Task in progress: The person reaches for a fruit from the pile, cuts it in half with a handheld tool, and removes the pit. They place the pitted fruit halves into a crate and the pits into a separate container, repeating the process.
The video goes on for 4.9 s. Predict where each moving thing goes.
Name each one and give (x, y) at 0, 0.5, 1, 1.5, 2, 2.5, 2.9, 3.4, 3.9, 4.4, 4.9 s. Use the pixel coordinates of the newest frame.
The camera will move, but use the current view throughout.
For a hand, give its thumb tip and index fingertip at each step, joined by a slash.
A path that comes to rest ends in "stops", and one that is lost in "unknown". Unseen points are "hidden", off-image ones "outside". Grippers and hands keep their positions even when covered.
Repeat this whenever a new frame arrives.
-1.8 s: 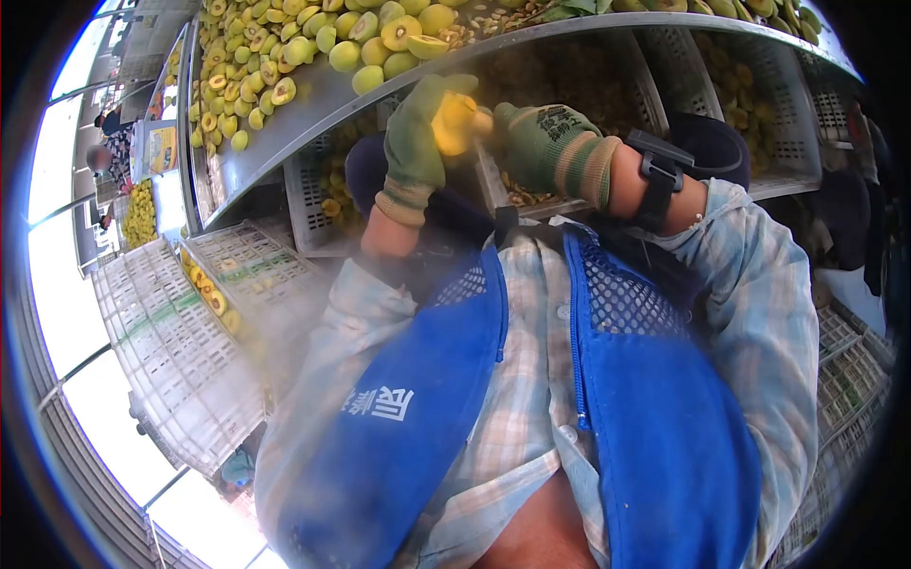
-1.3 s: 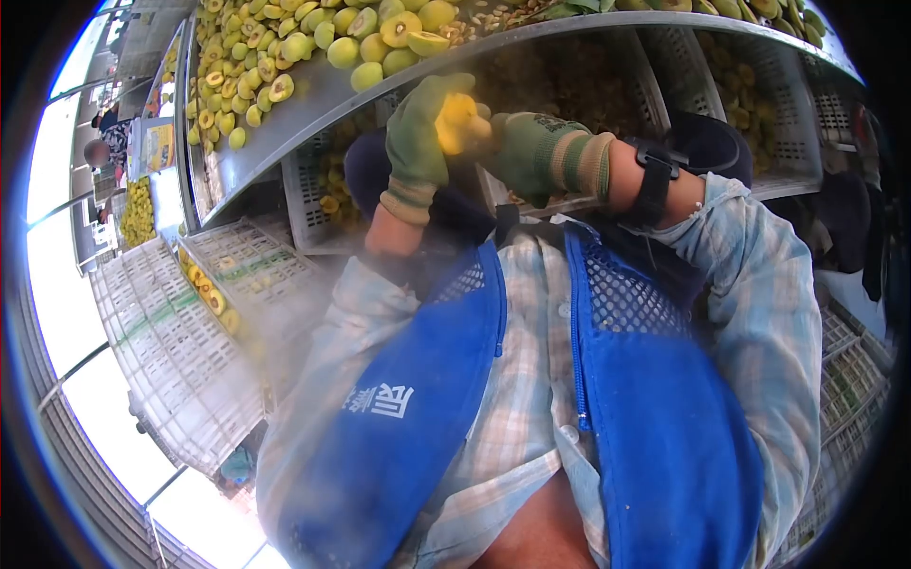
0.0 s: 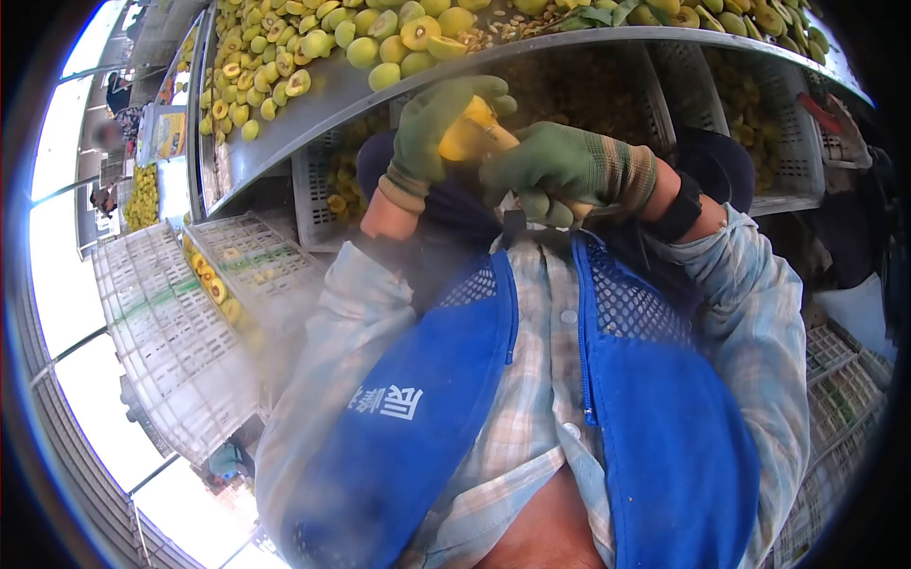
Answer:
wooden-handled pitting knife: (505, 139) (510, 147) (506, 141) (503, 145) (502, 139) (498, 134) (504, 167) (494, 158) (506, 88) (540, 96) (510, 126)
orange-yellow peach half: (465, 131) (477, 131) (481, 127) (484, 132) (482, 125) (483, 114) (480, 103) (472, 88) (443, 69) (330, 142) (332, 186)
left hand: (456, 87)/(496, 87) (476, 90)/(512, 91) (460, 91)/(490, 73) (474, 91)/(503, 85) (481, 88)/(510, 85) (471, 86)/(494, 62) (460, 82)/(475, 56) (479, 147)/(486, 111) (417, 60)/(449, 39) (295, 136)/(323, 114) (307, 190)/(318, 183)
right hand: (496, 178)/(508, 199) (504, 189)/(509, 193) (498, 172)/(500, 172) (498, 178)/(519, 200) (495, 169)/(510, 172) (489, 161)/(484, 175) (471, 139)/(460, 164) (461, 114)/(447, 147) (490, 81)/(475, 107) (529, 90)/(505, 113) (499, 123)/(485, 145)

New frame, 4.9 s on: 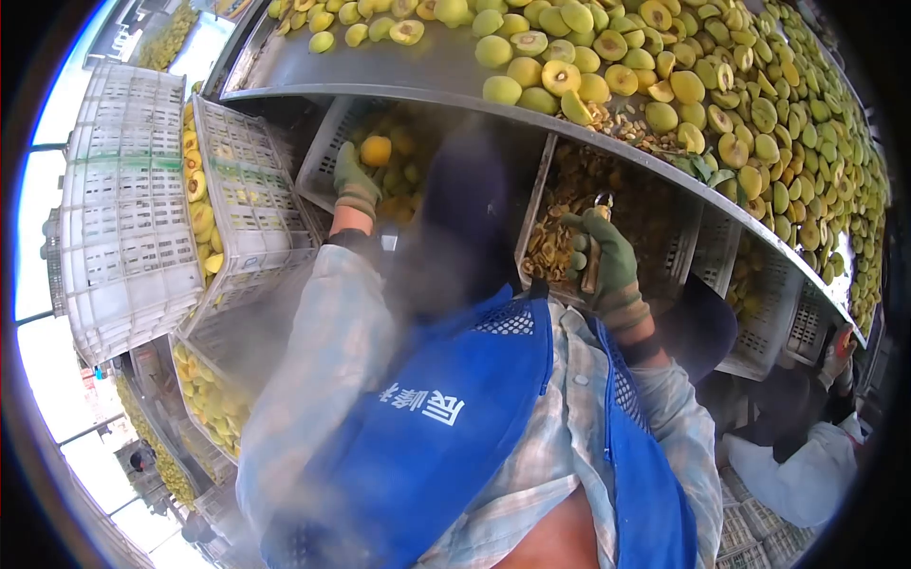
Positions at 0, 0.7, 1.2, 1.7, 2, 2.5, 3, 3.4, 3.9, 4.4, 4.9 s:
wooden-handled pitting knife: (601, 220) (617, 226) (635, 226) (633, 254) (627, 263) (628, 266) (631, 264) (664, 255) (661, 244) (637, 250) (631, 261)
pale green peach half: (501, 91) (500, 49) (592, 173) (619, 218) (603, 223) (606, 231) (614, 231) (627, 208) (623, 230) (592, 198) (605, 221)
left hand: (349, 140)/(361, 138) (521, 74)/(507, 65) (591, 128)/(622, 150) (649, 205)/(645, 198) (631, 197)/(630, 207) (639, 208)/(633, 212) (645, 216)/(646, 215) (650, 203)/(651, 187) (637, 191)/(646, 212) (593, 156)/(620, 167) (635, 200)/(633, 196)
right hand: (595, 213)/(568, 220) (610, 221)/(582, 225) (621, 237)/(604, 237) (618, 268)/(603, 266) (611, 275)/(600, 278) (612, 278)/(596, 279) (615, 276)/(602, 275) (650, 259)/(627, 255) (643, 244)/(629, 231) (623, 255)/(607, 260) (616, 274)/(601, 281)

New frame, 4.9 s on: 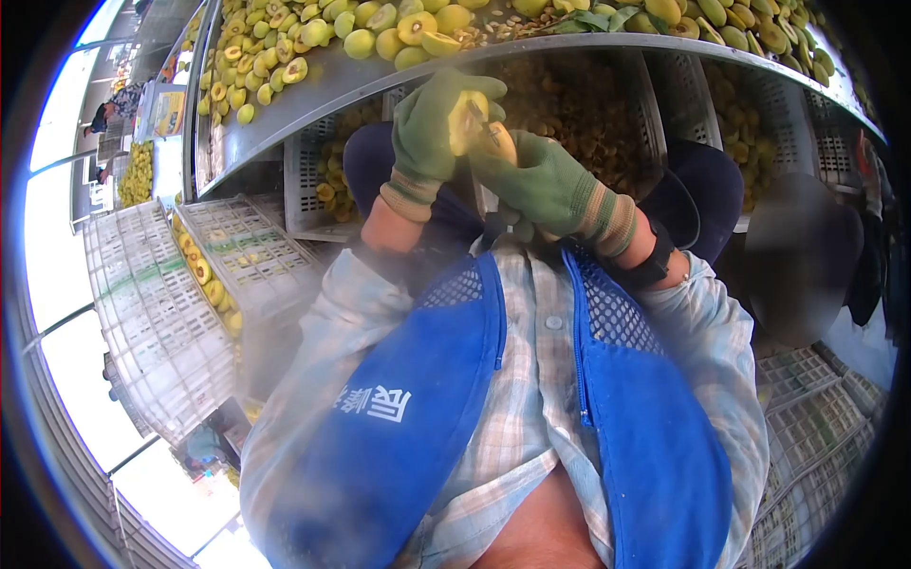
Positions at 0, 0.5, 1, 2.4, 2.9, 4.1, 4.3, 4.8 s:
wooden-handled pitting knife: (501, 142) (513, 162) (501, 152) (499, 164) (503, 151) (497, 178) (492, 172) (500, 171)
pale green peach half: (467, 122) (474, 141) (474, 135) (477, 145) (481, 143) (479, 150) stops
left hand: (463, 85)/(488, 84) (477, 111)/(500, 104) (463, 99)/(494, 89) (475, 106)/(503, 104) (490, 122)/(510, 101) (475, 134)/(495, 115) (480, 128)/(496, 113) (473, 107)/(505, 115)
right hand: (479, 163)/(489, 179) (495, 186)/(494, 191) (482, 178)/(481, 196) (485, 189)/(495, 189) (504, 185)/(512, 160) (491, 212)/(493, 218) (488, 207)/(494, 210) (493, 211)/(507, 233)

